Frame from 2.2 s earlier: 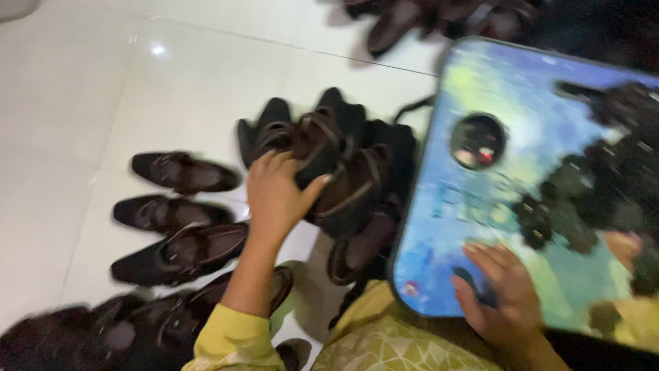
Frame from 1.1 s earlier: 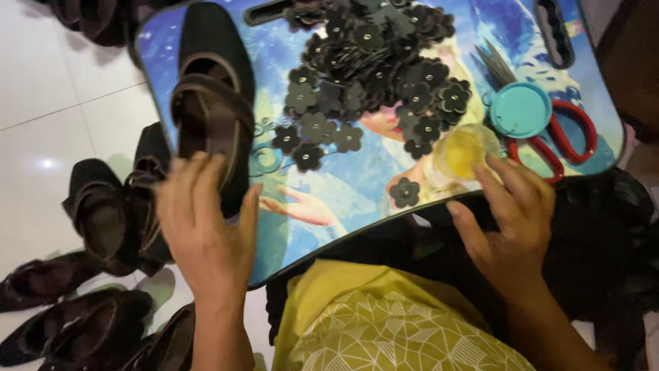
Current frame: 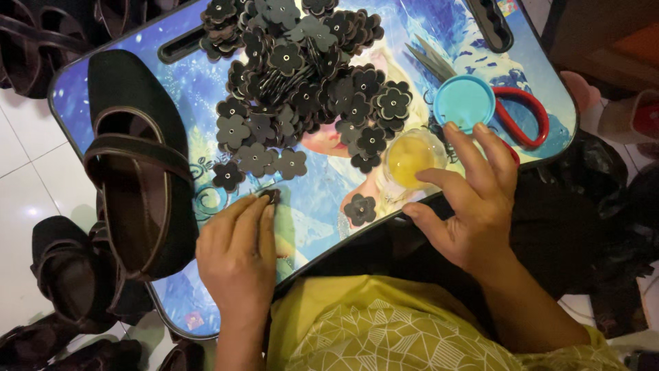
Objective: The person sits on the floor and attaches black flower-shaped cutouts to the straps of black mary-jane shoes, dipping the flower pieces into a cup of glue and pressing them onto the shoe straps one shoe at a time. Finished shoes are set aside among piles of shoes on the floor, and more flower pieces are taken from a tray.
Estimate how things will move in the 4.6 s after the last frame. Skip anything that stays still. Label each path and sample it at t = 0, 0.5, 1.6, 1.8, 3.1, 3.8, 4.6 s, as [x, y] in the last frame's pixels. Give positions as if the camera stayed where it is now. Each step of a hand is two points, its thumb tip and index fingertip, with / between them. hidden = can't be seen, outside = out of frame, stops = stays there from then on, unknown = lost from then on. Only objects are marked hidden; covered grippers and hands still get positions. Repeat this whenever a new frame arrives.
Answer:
black flower cutout: [268, 196] [328, 193] [367, 217] [383, 232] [378, 233] [366, 232] [358, 232]
left hand: [269, 210]/[261, 198] [308, 195]/[318, 188] [353, 232]/[349, 203] [369, 252]/[362, 212] [359, 252]/[325, 202] [343, 247]/[312, 201] [338, 244]/[311, 202]
right hand: [402, 203]/[423, 176] [432, 186]/[456, 176] [422, 250]/[403, 234] [411, 249]/[389, 237] [398, 260]/[380, 248] [427, 222]/[425, 201] [407, 207]/[441, 198]

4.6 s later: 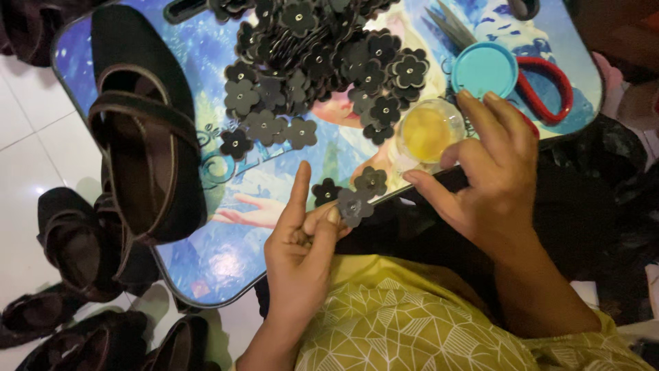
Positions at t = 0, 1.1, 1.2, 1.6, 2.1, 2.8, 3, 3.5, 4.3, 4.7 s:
black mary-jane shoe: [147, 126] [147, 126] [147, 126] [147, 126] [144, 123] [130, 274] [126, 270] [147, 253] [183, 231] [208, 215]
black flower cutout: [354, 206] [364, 219] [364, 224] [369, 187] [307, 200] [200, 289] [192, 287] [182, 282] [189, 272] [197, 253]
left hand: [330, 216]/[302, 168] [339, 229]/[304, 176] [338, 230]/[305, 177] [285, 168]/[252, 138] [207, 145]/[186, 156] [211, 315]/[183, 286] [204, 313]/[179, 286] [184, 291]/[186, 291] [190, 272]/[188, 284] [190, 252]/[195, 255]
right hand: [410, 176]/[450, 166] [403, 216]/[390, 202] [396, 212]/[395, 199] [390, 186]/[406, 142] [333, 196]/[326, 130] [222, 275]/[183, 226] [214, 272]/[176, 225] [207, 271]/[171, 225] [214, 268]/[182, 220] [283, 240]/[273, 182]

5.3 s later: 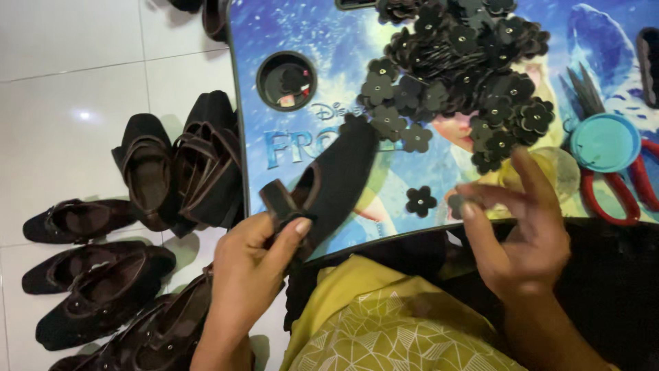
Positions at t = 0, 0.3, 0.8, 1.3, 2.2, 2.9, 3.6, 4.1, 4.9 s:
black mary-jane shoe: [319, 194] [293, 191] [299, 165] stops
black flower cutout: [293, 224] [279, 227] hidden hidden hidden hidden hidden hidden hidden
black flower cutout: [420, 201] [420, 201] [420, 201] [433, 212] [461, 237] [473, 263] [470, 274] [461, 271] [448, 293]
left hand: [302, 223]/[287, 235] [280, 229]/[277, 234] [360, 199]/[343, 157] [441, 225]/[451, 195] [456, 259]/[473, 231] [463, 263]/[445, 207] [460, 270]/[438, 209] [454, 269]/[431, 208] [427, 285]/[413, 224]
right hand: [463, 207]/[516, 150] [456, 187]/[487, 127] [542, 210]/[571, 183] [530, 210]/[566, 179] [544, 257]/[566, 241] [511, 291]/[501, 274] [526, 293]/[515, 279] [511, 299]/[501, 278] [474, 293]/[491, 291]

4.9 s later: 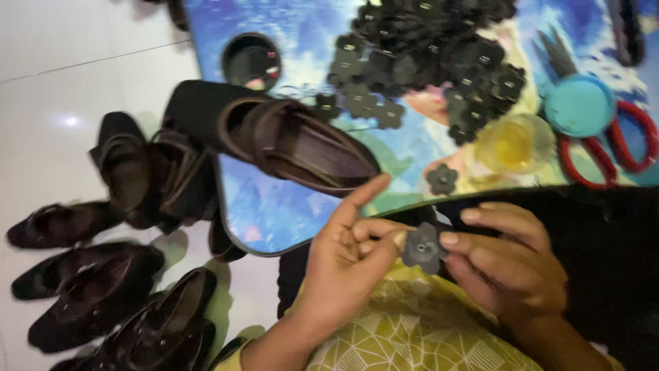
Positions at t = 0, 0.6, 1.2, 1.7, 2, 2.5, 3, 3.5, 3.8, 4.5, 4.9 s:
black mary-jane shoe: [276, 139] [274, 130] [271, 191] [261, 186] [261, 186] [264, 192] [258, 173] [251, 178] [249, 174] [259, 189] [259, 189]
black flower cutout: hidden hidden [229, 152] [217, 149] [217, 149] [224, 154] [228, 134] hidden hidden hidden hidden
black flower cutout: [423, 248] [337, 203] [234, 226] [218, 209] [216, 207] [221, 213] [235, 203] [251, 203] [254, 204] hidden hidden
black flower cutout: [387, 114] [387, 114] [387, 114] [387, 114] [387, 114] [387, 114] [387, 114] [387, 114] [360, 108] [411, 213] [380, 198]
left hand: [398, 238]/[383, 182] [256, 177]/[231, 148] [259, 233]/[236, 215] [255, 219]/[234, 208] [250, 215]/[234, 211] [254, 215]/[232, 216] [263, 208]/[235, 203] [267, 204]/[244, 204] [265, 208]/[245, 202] [379, 239]/[373, 236] [411, 193]/[413, 183]
right hand: [445, 244]/[459, 238] [387, 207]/[402, 159] [294, 218]/[286, 168] [287, 209]/[279, 160] [284, 210]/[276, 160] [287, 217]/[280, 170] [332, 207]/[341, 154] [352, 126]/[366, 60] [334, 112]/[346, 42] [430, 212]/[486, 180] [480, 178]/[508, 148]

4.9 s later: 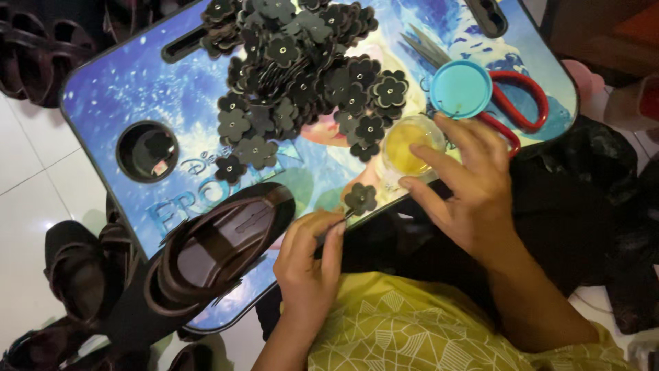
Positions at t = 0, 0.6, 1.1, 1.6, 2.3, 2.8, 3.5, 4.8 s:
black flower cutout: [335, 224] [331, 212] [356, 217] [361, 233] [328, 249] [326, 244] [338, 243] [304, 275]
left hand: [340, 225]/[336, 216] [333, 217]/[327, 203] [345, 229]/[333, 198] [344, 255]/[325, 207] [309, 272]/[282, 225] [309, 265]/[284, 220] [318, 267]/[295, 218] [275, 299]/[252, 245]
right hand: [404, 186]/[416, 150] [394, 184]/[416, 154] [405, 217]/[415, 198] [379, 250]/[358, 241] [392, 212]/[391, 193] [381, 187]/[413, 176] [375, 267]/[369, 242] [322, 287]/[306, 289]

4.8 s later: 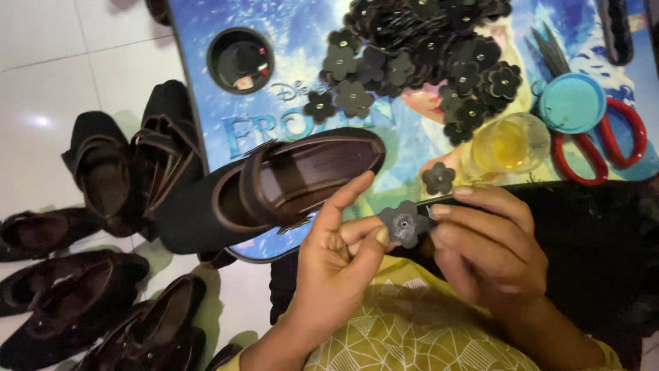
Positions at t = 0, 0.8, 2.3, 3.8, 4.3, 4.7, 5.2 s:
black mary-jane shoe: [270, 191] [257, 187] [247, 170] [264, 178] stops
black flower cutout: hidden [181, 164] hidden [191, 157] stops
black flower cutout: [295, 223] [266, 226] [255, 194] [257, 216] [263, 219] [265, 220] [260, 216]
black flower cutout: [405, 224] [232, 221] [204, 175] [219, 210] stops
left hand: [382, 234]/[366, 178] [171, 218]/[157, 167] [187, 179]/[131, 104] [215, 211]/[182, 135] [211, 218]/[179, 132] [210, 217]/[181, 129] [215, 212]/[183, 126]
right hand: [436, 237]/[439, 230] [255, 216]/[237, 140] [217, 167]/[209, 92] [233, 232]/[208, 150] [240, 220]/[243, 128] [237, 216]/[239, 131] [237, 239]/[220, 143]

